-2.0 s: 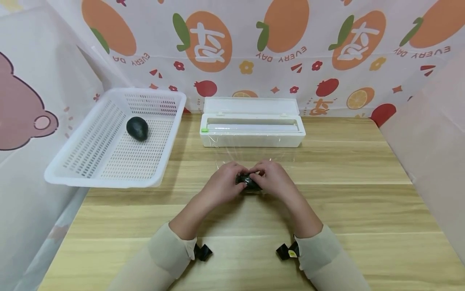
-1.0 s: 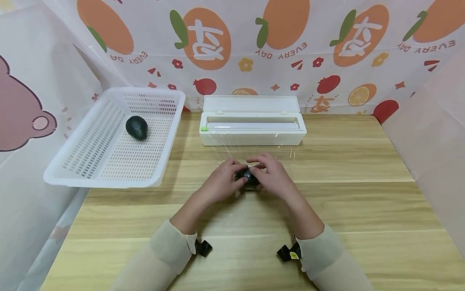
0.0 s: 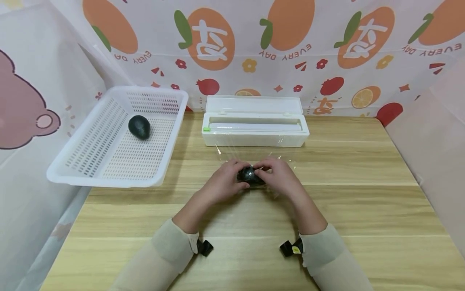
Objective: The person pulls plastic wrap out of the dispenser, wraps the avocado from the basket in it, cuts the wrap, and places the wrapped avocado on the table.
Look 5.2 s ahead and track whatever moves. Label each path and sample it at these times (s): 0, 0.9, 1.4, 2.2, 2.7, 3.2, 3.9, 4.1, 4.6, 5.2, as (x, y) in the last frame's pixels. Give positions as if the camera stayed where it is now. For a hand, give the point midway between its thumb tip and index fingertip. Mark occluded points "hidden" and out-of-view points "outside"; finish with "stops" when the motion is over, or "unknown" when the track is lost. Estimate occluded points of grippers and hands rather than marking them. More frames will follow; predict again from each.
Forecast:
dark green avocado: (251, 176) (253, 171) (255, 171) (255, 167) (253, 167) (254, 164) (250, 160) (252, 160) (253, 158) (253, 156)
left hand: (237, 177) (236, 168) (240, 173) (240, 166) (239, 166) (239, 165) (236, 157) (238, 161) (240, 159) (238, 154)
right hand: (242, 170) (240, 169) (242, 169) (243, 168) (242, 166) (247, 154) (241, 158) (241, 157) (242, 154) (242, 148)

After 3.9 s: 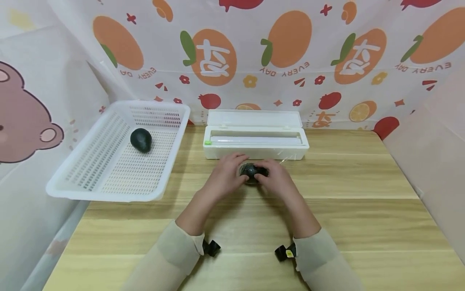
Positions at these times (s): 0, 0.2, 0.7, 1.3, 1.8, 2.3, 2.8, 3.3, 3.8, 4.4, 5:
dark green avocado: (251, 172) (253, 172) (255, 170) (255, 167) (255, 165) (256, 165) (255, 163) (255, 163) (253, 162) stops
left hand: (237, 169) (240, 173) (241, 171) (239, 166) (240, 166) (241, 165) (241, 161) (240, 164) (240, 162) (234, 161) (231, 160)
right hand: (242, 170) (242, 169) (243, 166) (243, 160) (245, 168) (245, 165) (243, 164) (244, 164) (247, 158) stops

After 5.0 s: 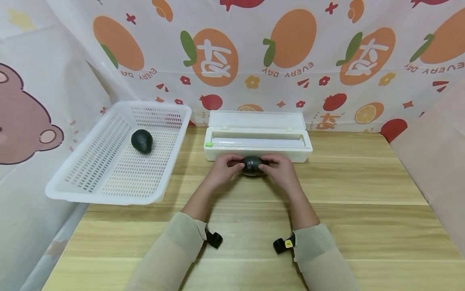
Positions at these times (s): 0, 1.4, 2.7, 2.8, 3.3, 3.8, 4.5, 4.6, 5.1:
clear plastic wrap sheet: (253, 161) (248, 165) (247, 165) (247, 165) (227, 169) stops
left hand: (232, 163) (219, 152) (203, 144) stops
right hand: (248, 162) (248, 164) (248, 165) (248, 165) (246, 156) (198, 150) stops

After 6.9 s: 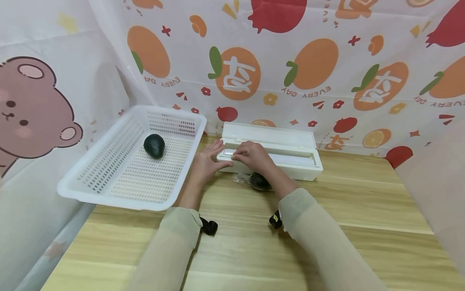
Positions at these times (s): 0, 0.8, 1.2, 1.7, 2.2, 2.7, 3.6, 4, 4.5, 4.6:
clear plastic wrap sheet: (251, 179) (251, 179) (251, 179) (251, 179) (251, 179) (251, 179) (273, 181) stops
green sliding cutter tab: (232, 157) (271, 161) (288, 162) (304, 163) (319, 164) (320, 165) stops
right hand: (221, 158) (259, 161) (275, 162) (293, 163) (307, 165) (293, 165) (279, 168) (276, 170) (270, 167) (270, 167)

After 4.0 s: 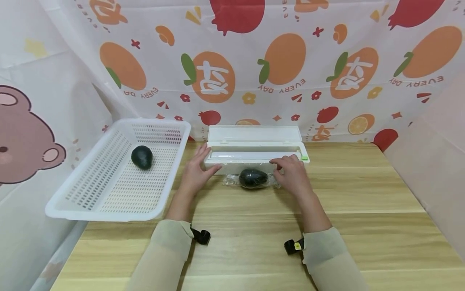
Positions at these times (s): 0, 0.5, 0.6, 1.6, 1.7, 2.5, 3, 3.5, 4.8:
clear plastic wrap sheet: (252, 178) (252, 178) (251, 178) (247, 182) (248, 183) (255, 185) (254, 183) (256, 186) (258, 185)
left hand: (203, 157) (203, 160) (203, 161) (209, 161) (215, 161) (236, 187) (230, 178) (229, 183) (240, 181)
right hand: (261, 167) (255, 165) (255, 164) (244, 185) (244, 186) (253, 186) (255, 182) (256, 190) (249, 178)

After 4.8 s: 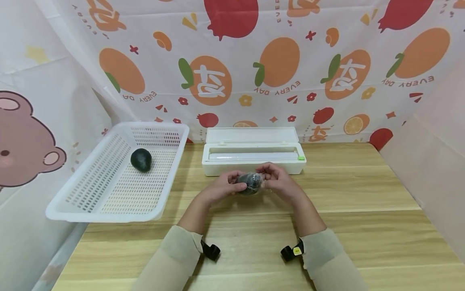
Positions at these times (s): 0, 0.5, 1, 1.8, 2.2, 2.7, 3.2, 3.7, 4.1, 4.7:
left hand: (237, 182) (243, 179) (240, 188) (239, 180) (240, 188) (239, 183) (237, 179) (235, 172) (238, 174) (238, 175)
right hand: (247, 178) (242, 174) (239, 176) (240, 183) (241, 184) (241, 178) (241, 178) (242, 177) (238, 174) (242, 172)

